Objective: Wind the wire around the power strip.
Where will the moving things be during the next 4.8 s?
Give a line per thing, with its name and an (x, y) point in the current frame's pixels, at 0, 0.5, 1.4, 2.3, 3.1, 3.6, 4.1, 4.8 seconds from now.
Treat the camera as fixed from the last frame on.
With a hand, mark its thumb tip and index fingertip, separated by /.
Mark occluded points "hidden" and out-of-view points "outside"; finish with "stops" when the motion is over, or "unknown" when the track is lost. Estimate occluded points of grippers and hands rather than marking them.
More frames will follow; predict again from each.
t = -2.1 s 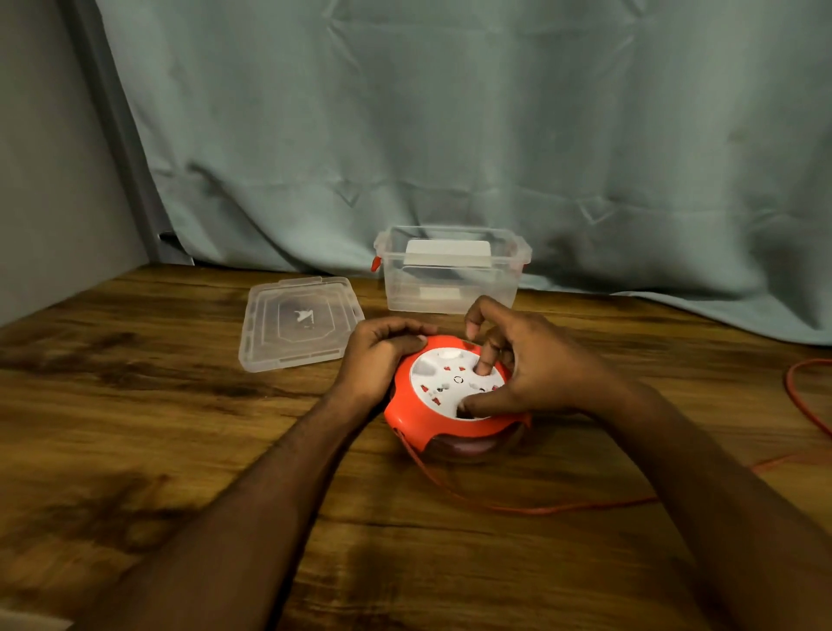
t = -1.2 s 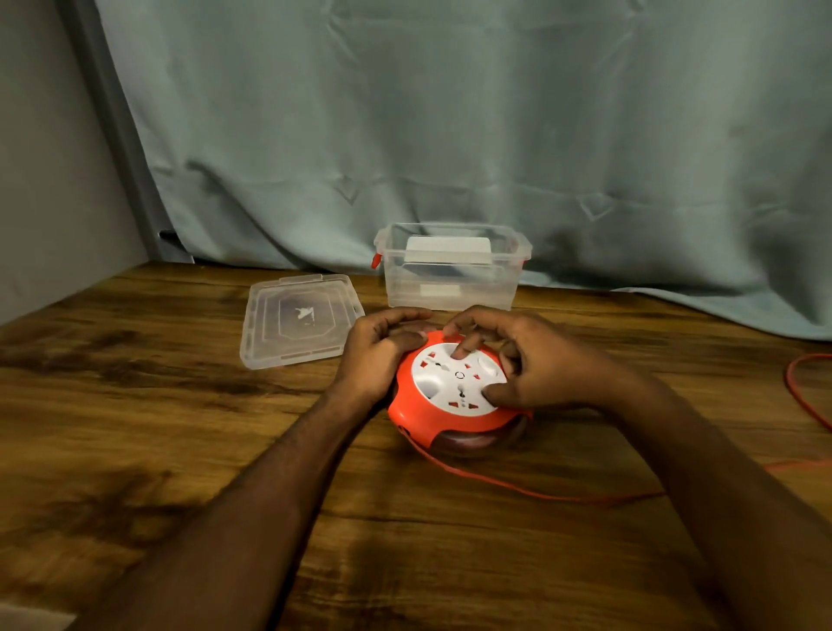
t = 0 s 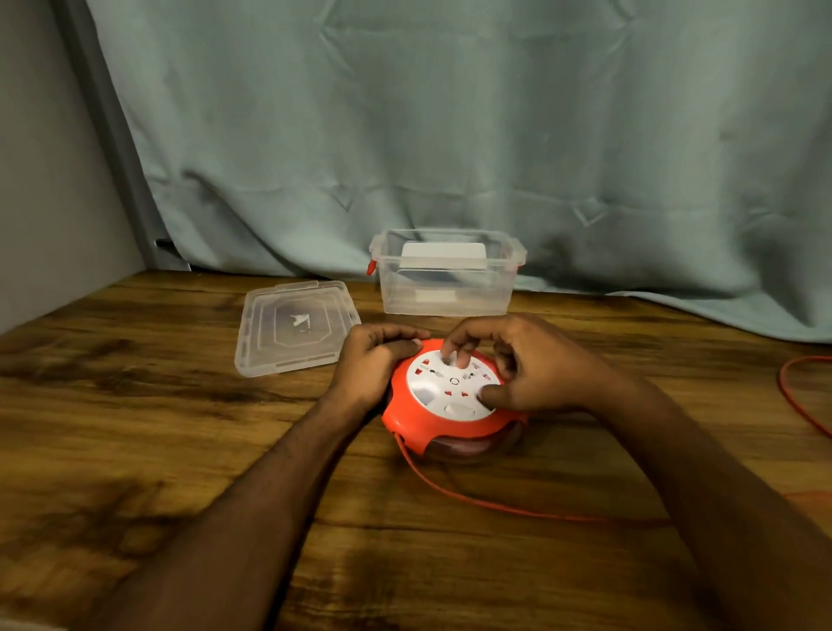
left hand: (414, 347)/(427, 337) (415, 348)/(426, 335) (411, 341)/(427, 329) (416, 342)/(405, 295) (416, 342)/(422, 313) stops
right hand: (483, 394)/(447, 355) (460, 410)/(481, 375) (481, 393)/(436, 308) (459, 411)/(460, 329) (485, 401)/(441, 340) (443, 410)/(472, 373) (460, 378)/(439, 310) (448, 417)/(481, 383)

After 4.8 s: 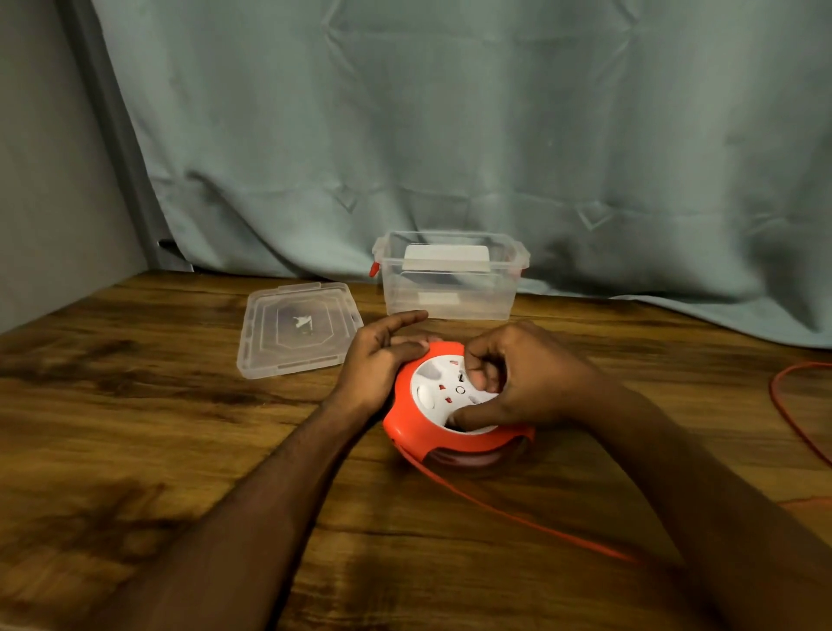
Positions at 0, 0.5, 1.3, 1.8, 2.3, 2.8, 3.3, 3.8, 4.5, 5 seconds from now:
right hand: (451, 422)/(484, 388) (437, 385)/(463, 375) (475, 422)/(457, 324) (433, 401)/(480, 396) (490, 405)/(453, 356) (467, 417)/(445, 330) (480, 418)/(455, 327) (426, 395)/(479, 402) (486, 413)/(449, 318) (446, 421)/(475, 373)

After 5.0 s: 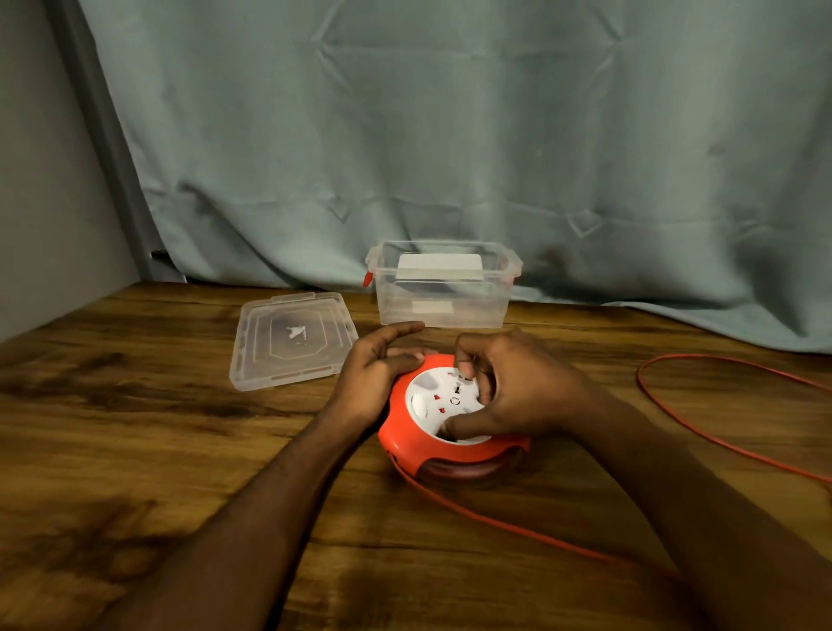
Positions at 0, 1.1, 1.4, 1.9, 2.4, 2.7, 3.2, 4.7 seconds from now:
right hand: (440, 431)/(469, 382) (481, 422)/(437, 306) (467, 429)/(436, 329) (433, 420)/(459, 384) (421, 393)/(479, 401) (419, 372)/(444, 376) (437, 383)/(437, 359) (420, 395)/(474, 400)

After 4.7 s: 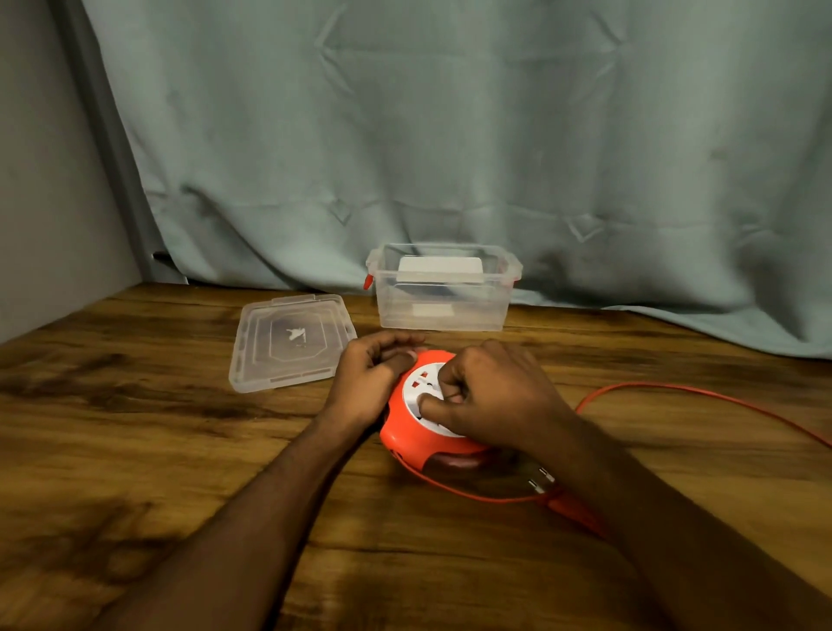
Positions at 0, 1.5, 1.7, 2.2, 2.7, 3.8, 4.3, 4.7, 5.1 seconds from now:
right hand: (420, 399)/(474, 404) (427, 407)/(477, 413) (424, 401)/(468, 413) (478, 422)/(438, 348) (466, 432)/(473, 372) (421, 391)/(455, 383) (473, 423)/(450, 354) (448, 435)/(469, 374) (420, 406)/(474, 411)

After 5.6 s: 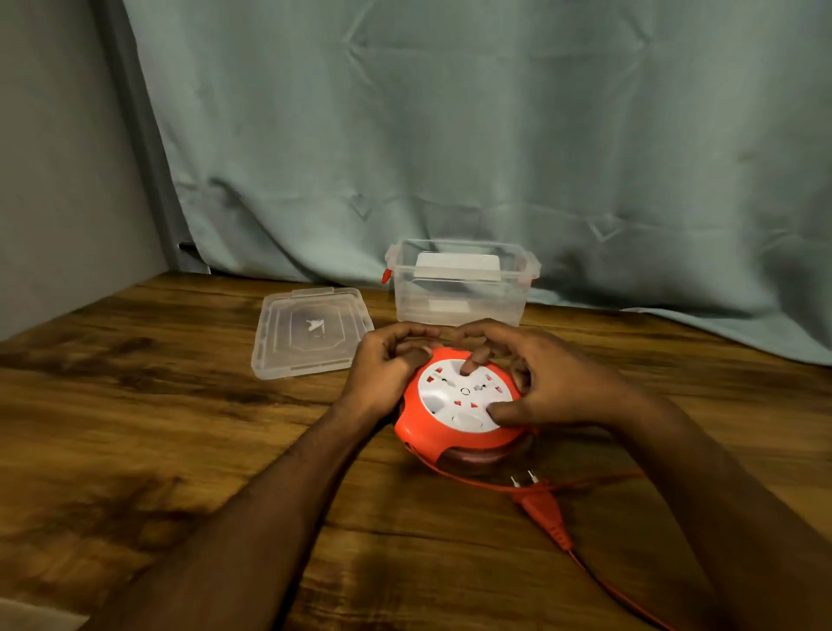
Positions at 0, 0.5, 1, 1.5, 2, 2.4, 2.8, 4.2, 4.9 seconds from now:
right hand: (489, 414)/(453, 332) (459, 424)/(490, 376) (430, 396)/(488, 393) (495, 413)/(466, 371) (479, 429)/(469, 355) (447, 412)/(497, 398) (442, 391)/(475, 391) (471, 398)/(456, 362) (436, 395)/(487, 391)

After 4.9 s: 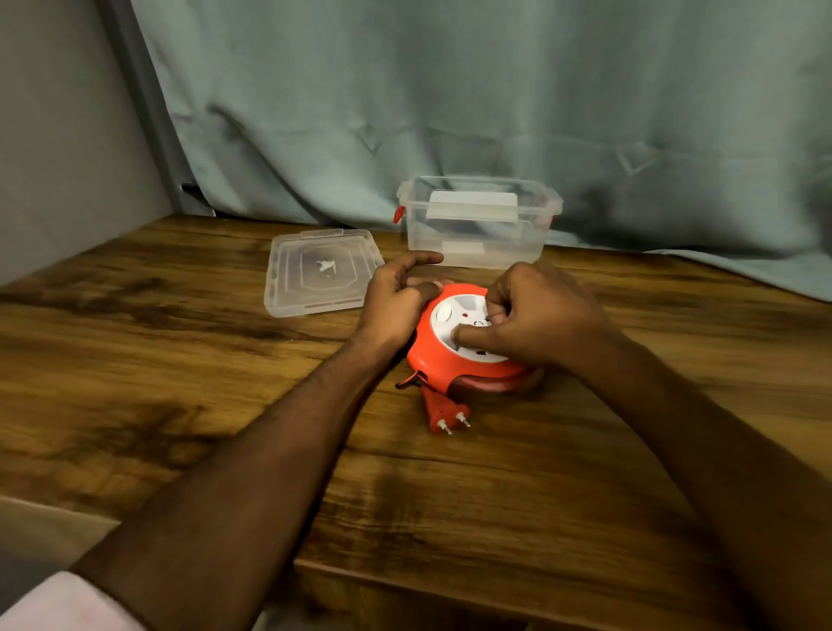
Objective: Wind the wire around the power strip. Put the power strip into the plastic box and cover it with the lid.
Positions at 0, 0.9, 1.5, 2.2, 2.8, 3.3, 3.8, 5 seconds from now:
orange and white power strip reel: (476, 337) (481, 340) (487, 353) (487, 388) (487, 388) (487, 388) (486, 392) (463, 266)
clear plastic box: (477, 222) (477, 222) (477, 222) (477, 222) (491, 236) (497, 265) (493, 260) (482, 264)
left hand: (435, 292)/(443, 261) (437, 293)/(444, 260) (451, 305)/(455, 260) (405, 199)/(393, 181) (441, 251)/(430, 211) (407, 304)/(400, 241) (408, 292)/(402, 248) (409, 285)/(395, 252)
right hand: (452, 331)/(504, 327) (470, 357)/(500, 310) (478, 315)/(488, 305) (514, 243)/(572, 209) (539, 273)/(563, 248) (525, 355)/(557, 319) (515, 378)/(551, 377) (462, 228)/(455, 194)

